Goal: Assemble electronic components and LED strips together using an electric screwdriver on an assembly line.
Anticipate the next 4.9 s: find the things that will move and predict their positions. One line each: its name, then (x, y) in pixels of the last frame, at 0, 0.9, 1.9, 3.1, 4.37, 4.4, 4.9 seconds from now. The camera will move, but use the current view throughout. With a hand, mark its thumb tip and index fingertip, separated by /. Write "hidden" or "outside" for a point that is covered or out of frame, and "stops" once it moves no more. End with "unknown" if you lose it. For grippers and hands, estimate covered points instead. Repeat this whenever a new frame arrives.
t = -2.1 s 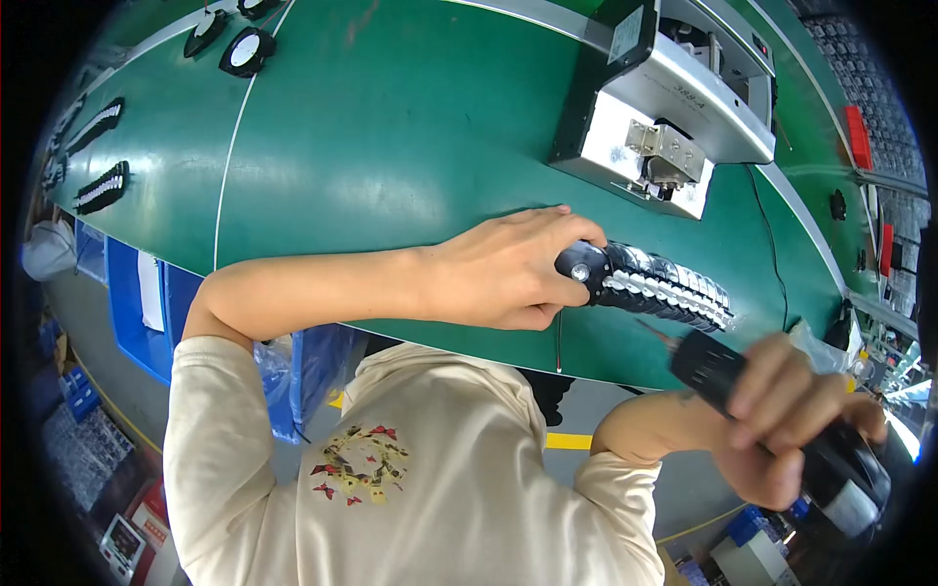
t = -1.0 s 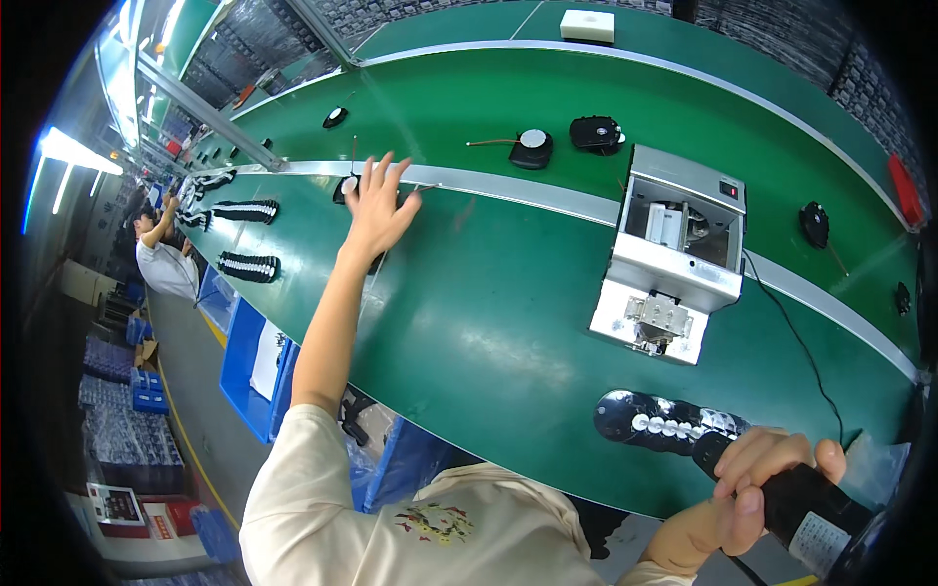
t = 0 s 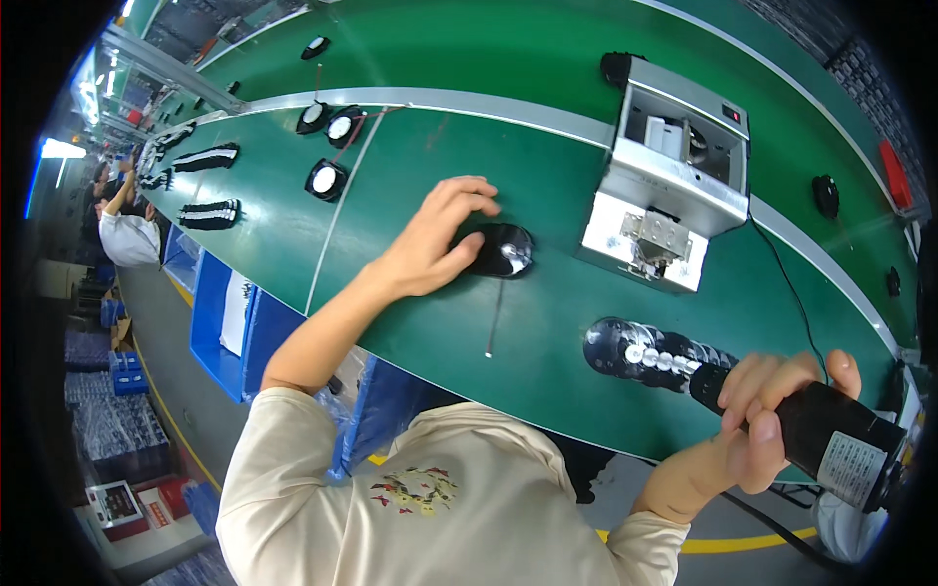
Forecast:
black electric screwdriver: (803, 425) (798, 421) (745, 283) (754, 244) (723, 412) (736, 421) (788, 432)
black wired component: (497, 251) (608, 342) (588, 330) (587, 331) (579, 327) (577, 326) (558, 36)
black wired component: (315, 47) (315, 47) hidden hidden hidden hidden (438, 25)
left hand: (479, 236)/(491, 217) (582, 378)/(601, 371) (571, 368)/(586, 363) (574, 365)/(587, 367) (567, 370)/(588, 360) (567, 367)/(589, 359) (461, 59)/(449, 26)
right hand: (759, 413)/(861, 332) (775, 454)/(862, 339) (732, 300)/(776, 207) (747, 224)/(775, 141) (689, 424)/(796, 365) (721, 446)/(845, 370) (745, 430)/(829, 384)

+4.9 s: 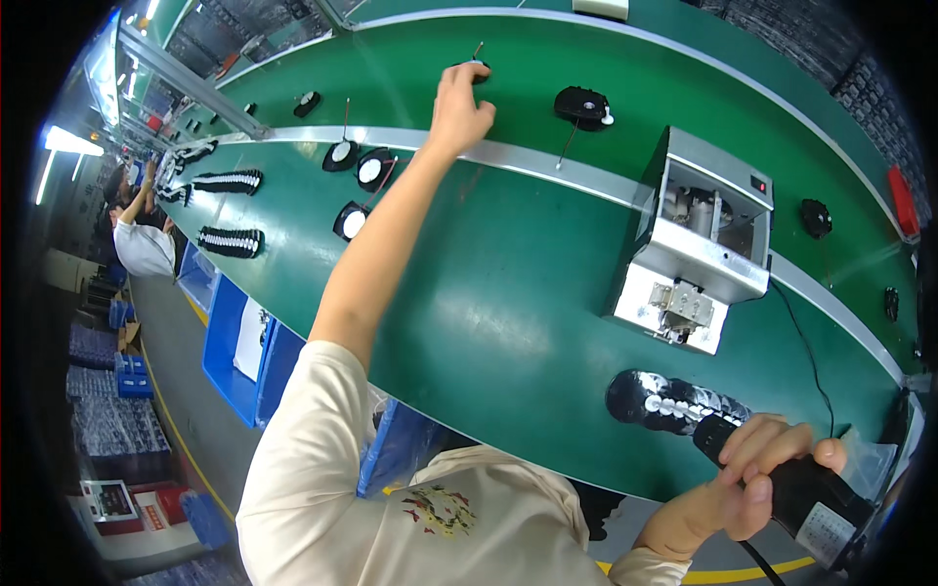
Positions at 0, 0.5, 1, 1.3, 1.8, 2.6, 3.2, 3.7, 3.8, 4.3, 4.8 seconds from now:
black electric screwdriver: (788, 483) (796, 479) (789, 478) (787, 479) (790, 472) (760, 347) (712, 404) (773, 332) (772, 326) (711, 434) (685, 454)
black wired component: (475, 72) (484, 75) (523, 273) (602, 387) (631, 395) (615, 387) (620, 390) (621, 390) (623, 393) stops
left hand: (493, 106)/(482, 70) (476, 71)/(473, 62) (512, 295)/(532, 264) (581, 406)/(610, 404) (608, 421)/(631, 417) (597, 414)/(612, 413) (598, 418)/(611, 414) (596, 412)/(610, 412) (598, 414)/(611, 414) (601, 420)/(614, 415) (591, 420)/(610, 412)
right hand: (752, 482)/(826, 442) (754, 473)/(820, 433) (745, 471)/(821, 419) (742, 472)/(825, 425) (767, 498)/(860, 407) (753, 353)/(791, 273) (667, 402)/(724, 371) (775, 314)/(814, 240) (770, 310)/(799, 231) (687, 433)/(754, 397) (644, 444)/(701, 420)

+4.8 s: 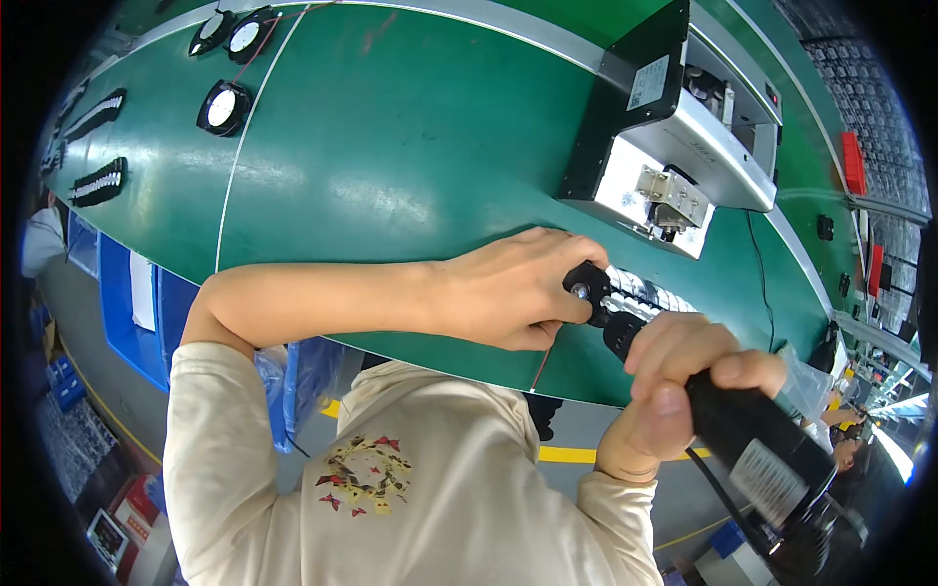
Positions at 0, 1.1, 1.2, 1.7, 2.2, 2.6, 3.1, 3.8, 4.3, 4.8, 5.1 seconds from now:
black electric screwdriver: (718, 410) (786, 426) (784, 428) (789, 420) (791, 429) (831, 380) (824, 263) (754, 365) (831, 324) (777, 383) (740, 389)
black wired component: (585, 289) outside stops
black wired component: hidden outside (471, 30) (482, 197) (612, 307) (611, 296) (593, 294) stops
left hand: (547, 327)/(572, 319) outside outside/(454, 3) (437, 228)/(462, 207) (551, 317)/(594, 319) (573, 326)/(594, 318) (563, 324)/(585, 322) stops
right hand: (661, 390)/(739, 371) (761, 427)/(830, 402) (758, 426)/(828, 400) (754, 410)/(820, 371) (739, 433)/(823, 392) (829, 402)/(894, 348) (815, 238)/(861, 169) (707, 350)/(777, 329) (854, 323)/(907, 271) (773, 385)/(850, 340) (715, 389)/(793, 360)

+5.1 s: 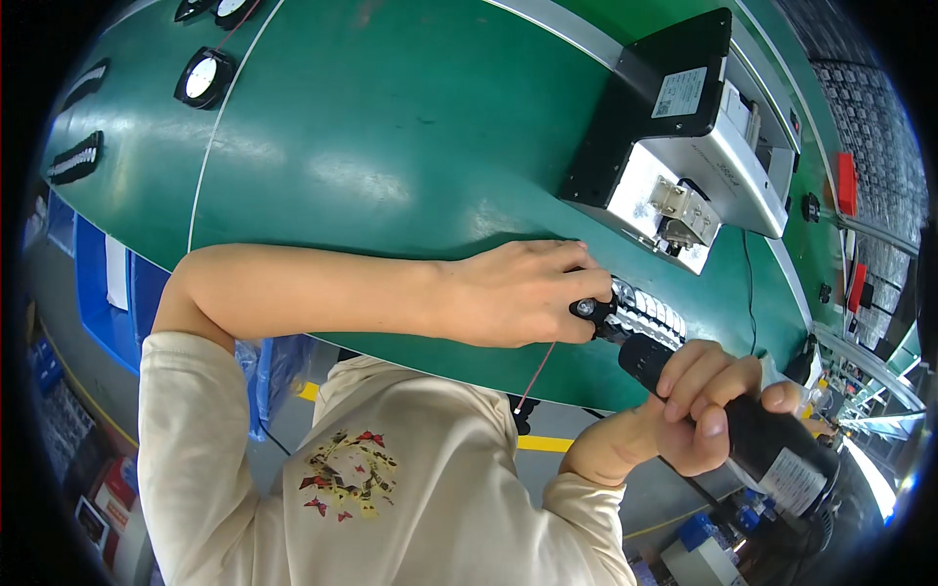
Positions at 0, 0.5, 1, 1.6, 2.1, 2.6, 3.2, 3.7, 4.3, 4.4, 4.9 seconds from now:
black electric screwdriver: (733, 415) (713, 429) (769, 460) (773, 452) (778, 454) (777, 460) (780, 466) (824, 357) (788, 390) (765, 394) (748, 386)
black wired component: (589, 306) (585, 296) (496, 75) (834, 184) stops
black wired component: hidden hidden hidden outside (456, 183) (555, 284) (589, 301) (578, 299) (592, 304) stops
left hand: (552, 332)/(580, 330) (538, 331)/(577, 322) (455, 91)/(498, 45) outside (455, 175)/(471, 163) (548, 328)/(580, 329) (561, 338)/(589, 331) (554, 325)/(559, 320) (551, 331)/(566, 331) stops
right hand: (709, 413)/(786, 391) (670, 410)/(740, 397) (757, 474)/(821, 443) (738, 446)/(801, 421) (741, 443)/(814, 415) (734, 451)/(809, 436) (744, 493)/(821, 449) (837, 362)/(895, 304) (781, 417)/(851, 365) (768, 416)/(844, 371) (709, 378)/(773, 352)

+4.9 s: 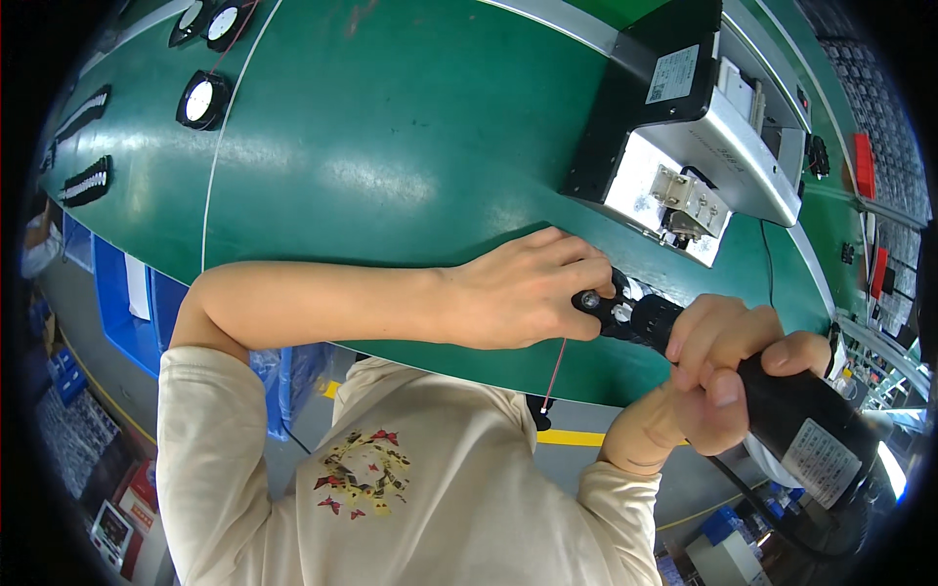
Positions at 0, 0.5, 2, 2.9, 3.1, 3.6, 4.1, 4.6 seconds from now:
black electric screwdriver: (755, 387) (835, 351) (710, 448) (798, 447) (796, 437) (793, 441) (794, 451) (799, 449)
black wired component: (592, 299) (590, 303) (592, 301) outside stops
black wired component: hidden hidden hidden outside outside (454, 176) (553, 270) (597, 301)
left hand: (564, 331)/(577, 328) (562, 330)/(579, 326) (552, 330)/(573, 325) outside outside (445, 133)/(438, 125) (524, 304)/(557, 296) (563, 330)/(589, 327)
right hand: (713, 377)/(782, 349) (861, 366)/(919, 318) (658, 420)/(728, 415) (778, 447)/(846, 399) (770, 431)/(835, 388) (763, 441)/(841, 399) (763, 443)/(855, 406) (775, 479)/(863, 406)

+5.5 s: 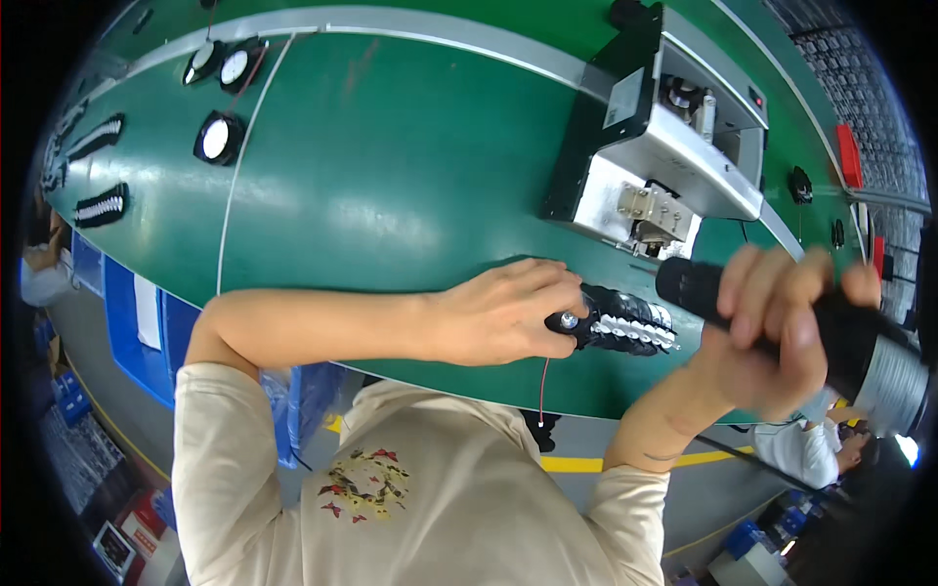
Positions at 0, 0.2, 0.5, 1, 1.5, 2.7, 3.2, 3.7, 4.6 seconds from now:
black electric screwdriver: (799, 325) (755, 383) (734, 378) (795, 369) (772, 371) (778, 459) (778, 436) (781, 431) (776, 449)
black wired component: (567, 316) (572, 322) (572, 321) (574, 317) (576, 319) (483, 249) outside stops
black wired component: (184, 2) (184, 2) (184, 2) (184, 2) (184, 2) (184, 2) outside (448, 140) (572, 314)
left hand: (546, 343)/(561, 340) (545, 349)/(564, 346) (545, 351)/(562, 348) (546, 348)/(562, 345) (542, 347)/(562, 345) (460, 263)/(504, 239) outside (435, 94)/(418, 99) (559, 355)/(585, 348)
right hand: (797, 328)/(859, 264) (752, 390)/(832, 341) (699, 366)/(766, 331) (803, 373)/(871, 313) (763, 382)/(832, 321) (765, 474)/(841, 438) (746, 426)/(807, 393) (746, 422)/(816, 388) (743, 442)/(824, 409)

